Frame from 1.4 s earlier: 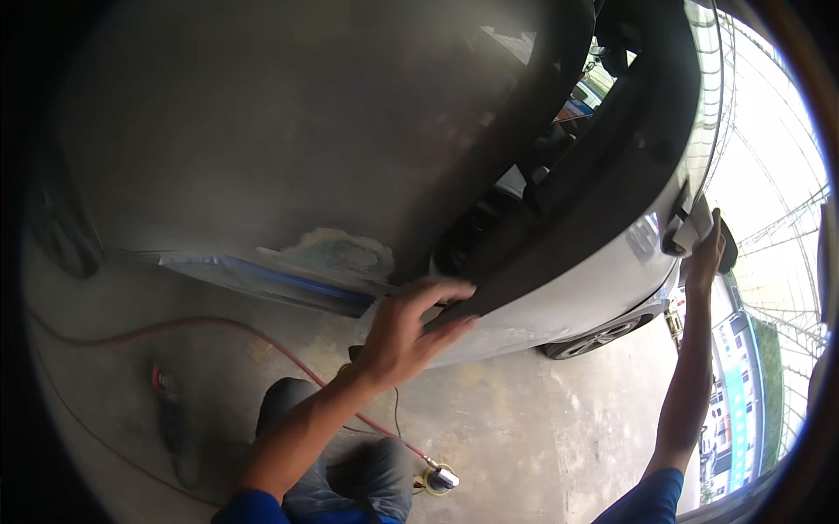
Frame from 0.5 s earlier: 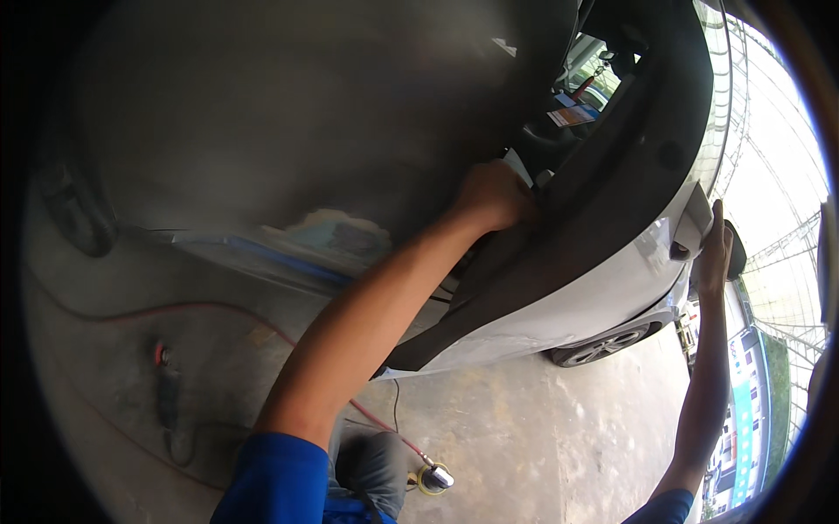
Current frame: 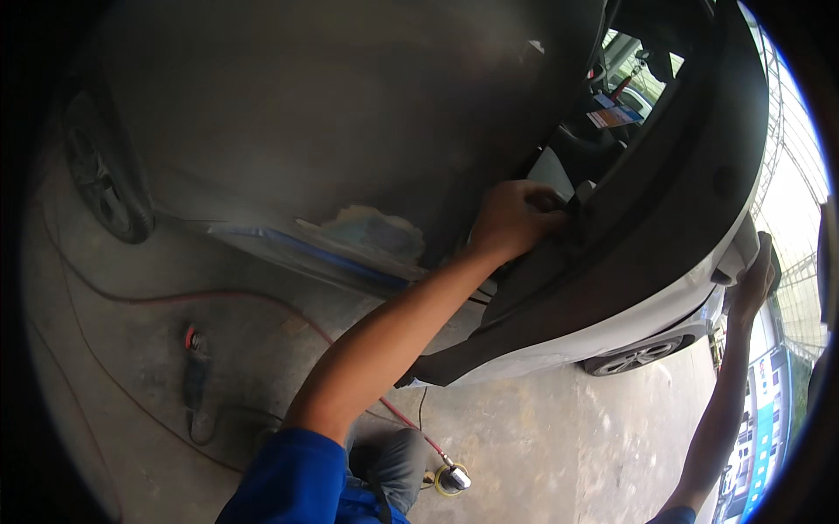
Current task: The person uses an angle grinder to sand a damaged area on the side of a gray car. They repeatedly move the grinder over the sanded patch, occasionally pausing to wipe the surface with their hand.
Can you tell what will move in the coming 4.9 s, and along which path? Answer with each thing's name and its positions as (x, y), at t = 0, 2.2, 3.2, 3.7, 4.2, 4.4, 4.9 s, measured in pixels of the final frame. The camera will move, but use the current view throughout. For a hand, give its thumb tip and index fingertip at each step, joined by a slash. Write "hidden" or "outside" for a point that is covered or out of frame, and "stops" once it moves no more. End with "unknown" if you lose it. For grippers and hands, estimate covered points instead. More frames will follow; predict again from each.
gray car front door: (649, 275) hidden hidden hidden hidden (555, 262) (555, 262)
left hand: (560, 218)/(552, 199) (296, 399)/(300, 396) (302, 380)/(305, 380) (287, 382)/(290, 380) (213, 400)/(212, 396) (199, 409)/(182, 395) (205, 411)/(182, 391)

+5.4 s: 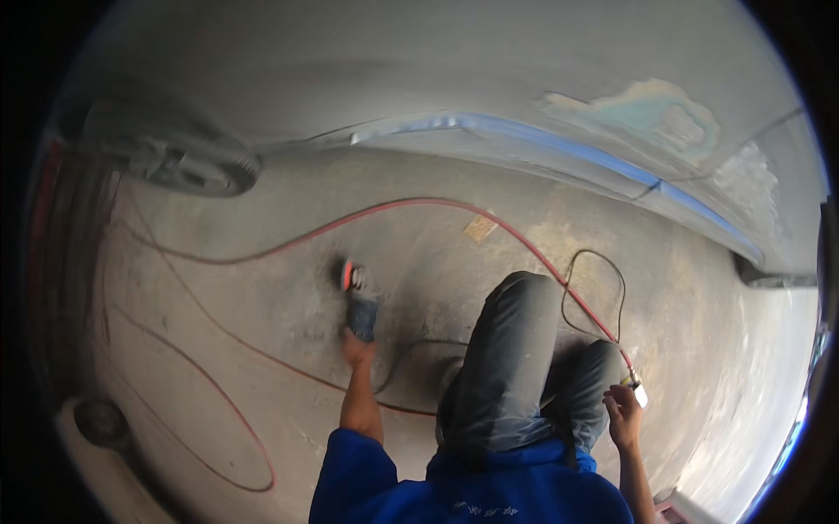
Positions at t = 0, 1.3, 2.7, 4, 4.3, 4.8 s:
angle grinder with orange disc: (359, 305) (547, 355) (594, 239) (606, 171) stops
left hand: (376, 342)/(348, 331) (515, 399)/(476, 362) (522, 272)/(531, 219) (552, 223)/(559, 168) (556, 229)/(561, 171) (550, 229)/(553, 177)
right hand: (610, 397)/(612, 389) (527, 339)/(486, 328) (546, 245)/(561, 228) (591, 195)/(593, 176) (596, 201)/(597, 181) (588, 200)/(590, 179)

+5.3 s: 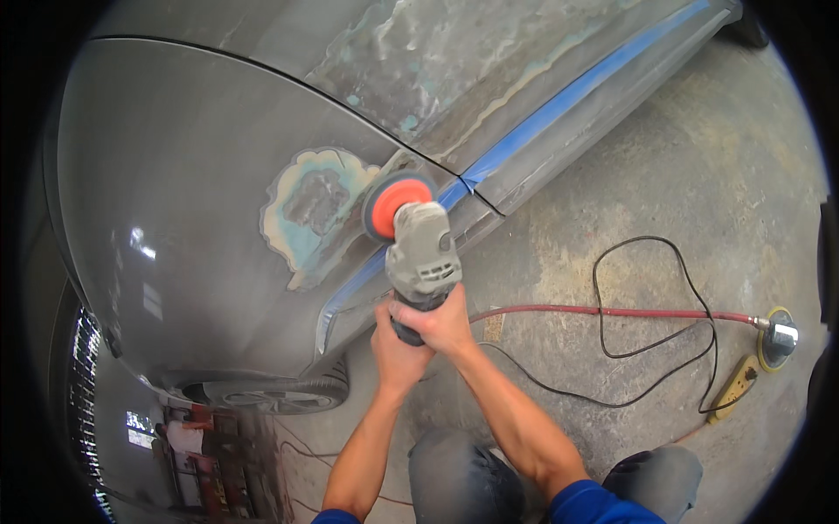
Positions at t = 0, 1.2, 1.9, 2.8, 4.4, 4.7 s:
angle grinder with orange disc: (419, 258) (396, 273) (421, 256) (406, 294) (517, 280) (502, 271)
left hand: (437, 325)/(398, 299) (431, 330)/(392, 303) (446, 333)/(408, 307) (466, 361)/(427, 332) (336, 263)/(305, 222) (335, 291)/(306, 257)
right hand: (393, 302)/(397, 279) (380, 318)/(392, 287) (394, 309)/(401, 284) (391, 348)/(409, 303) (481, 317)/(494, 293) (464, 316)/(477, 293)

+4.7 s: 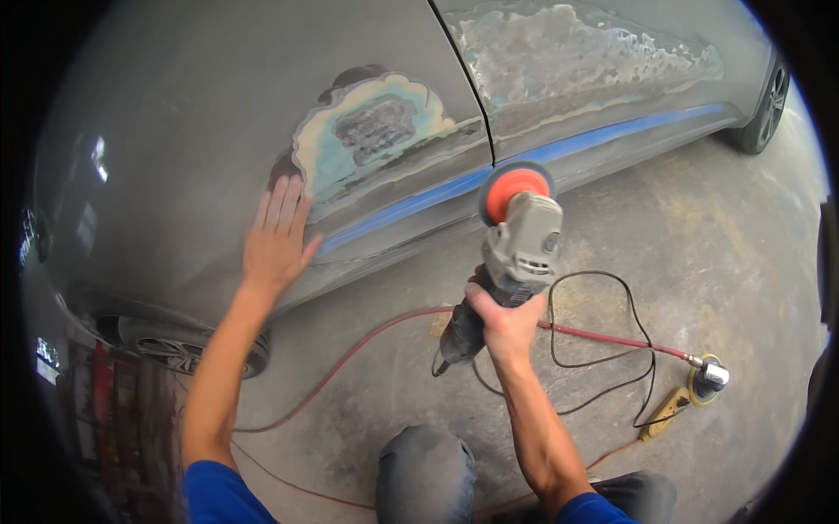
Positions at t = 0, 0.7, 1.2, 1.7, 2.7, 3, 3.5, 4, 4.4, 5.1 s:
angle grinder with orange disc: (515, 255) (393, 221) (434, 202) (370, 224) (369, 235) (443, 214) (336, 256) (391, 230) (374, 253) (437, 219)
left hand: (321, 241)/(311, 192) (440, 311)/(409, 277) (450, 306)/(413, 266) (424, 310)/(396, 278) (423, 310)/(402, 284) (434, 301)/(403, 267) (367, 314)/(352, 293) (399, 302)/(366, 272) (389, 320)/(361, 294) (427, 297)/(389, 262)
right hand: (470, 289)/(484, 271) (373, 270)/(403, 229) (391, 257)/(418, 220) (351, 278)/(380, 234) (358, 285)/(381, 244) (392, 260)/(402, 245) (326, 304)/(342, 259) (361, 278)/(376, 248) (354, 302)/(364, 270) (404, 255)/(414, 226)

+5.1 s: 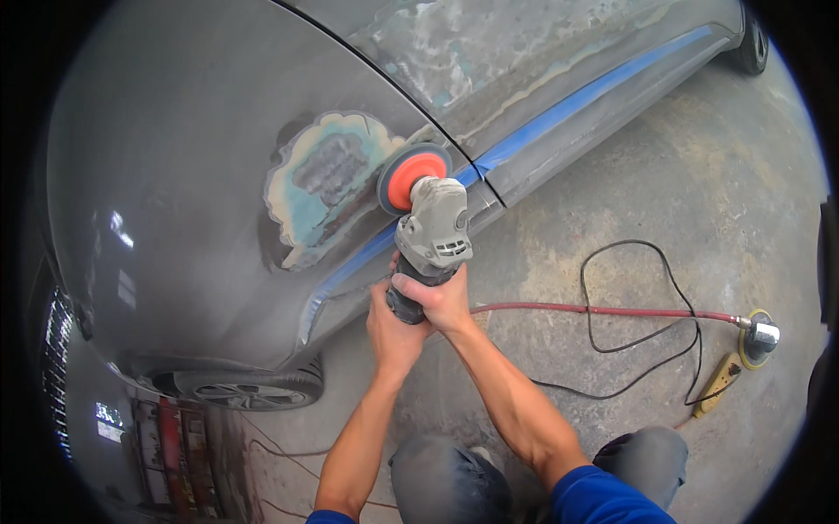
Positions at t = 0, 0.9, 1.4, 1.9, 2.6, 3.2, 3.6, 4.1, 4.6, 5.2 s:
angle grinder with orange disc: (430, 232) (389, 280) (362, 292) (349, 274) (344, 255) (359, 214) (366, 211) (381, 213) (342, 234) (346, 281)
left hand: (439, 310)/(396, 283) (402, 343)/(370, 326) (415, 338)/(398, 322) (421, 338)/(404, 317) (429, 321)/(409, 294) (437, 304)/(413, 276) (446, 298)/(410, 266) (447, 313)/(408, 275) (414, 315)/(398, 291) (429, 344)/(407, 322)
right hand: (400, 278)/(406, 246) (356, 331)/(361, 308) (354, 339)/(364, 302) (339, 331)/(362, 291) (342, 311)/(366, 267) (347, 283)/(378, 236) (355, 278)/(383, 228) (364, 281)/(392, 233) (344, 295)/(376, 253) (366, 336)/(387, 292)

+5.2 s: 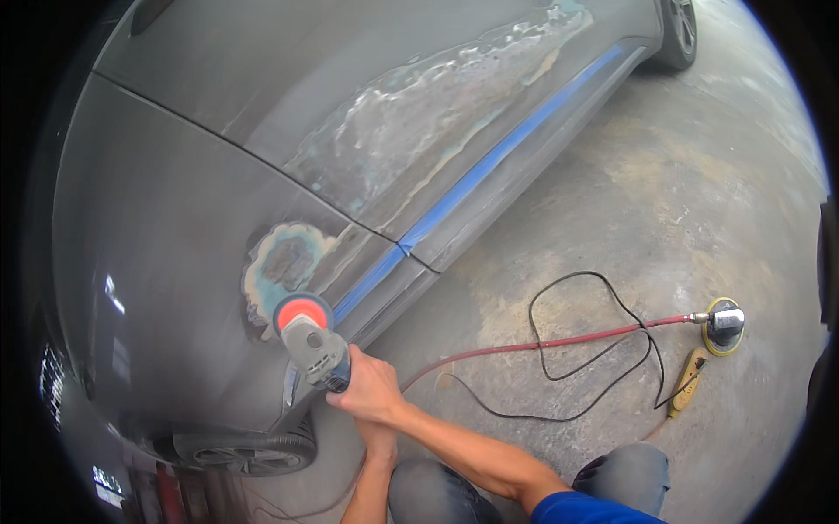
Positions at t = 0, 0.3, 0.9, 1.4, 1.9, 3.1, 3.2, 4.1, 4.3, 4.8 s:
angle grinder with orange disc: (315, 347) (378, 305) (447, 297) (510, 327) (564, 373) (643, 509) (644, 519) hidden hidden hidden
black power cord: (590, 359) (590, 359) (590, 359) (590, 359) (590, 359) (590, 359) (590, 359) (609, 495) outside outside
left hand: (392, 394)/(372, 377) (430, 372)/(409, 351) (473, 385)/(441, 347) (491, 432)/(469, 382) (528, 512)/(496, 449) outside outside unknown
right hand: (333, 389)/(346, 353) (373, 352)/(396, 314) (421, 341)/(443, 312) (467, 357)/(481, 359) (509, 396)/(525, 405) outside outside unknown

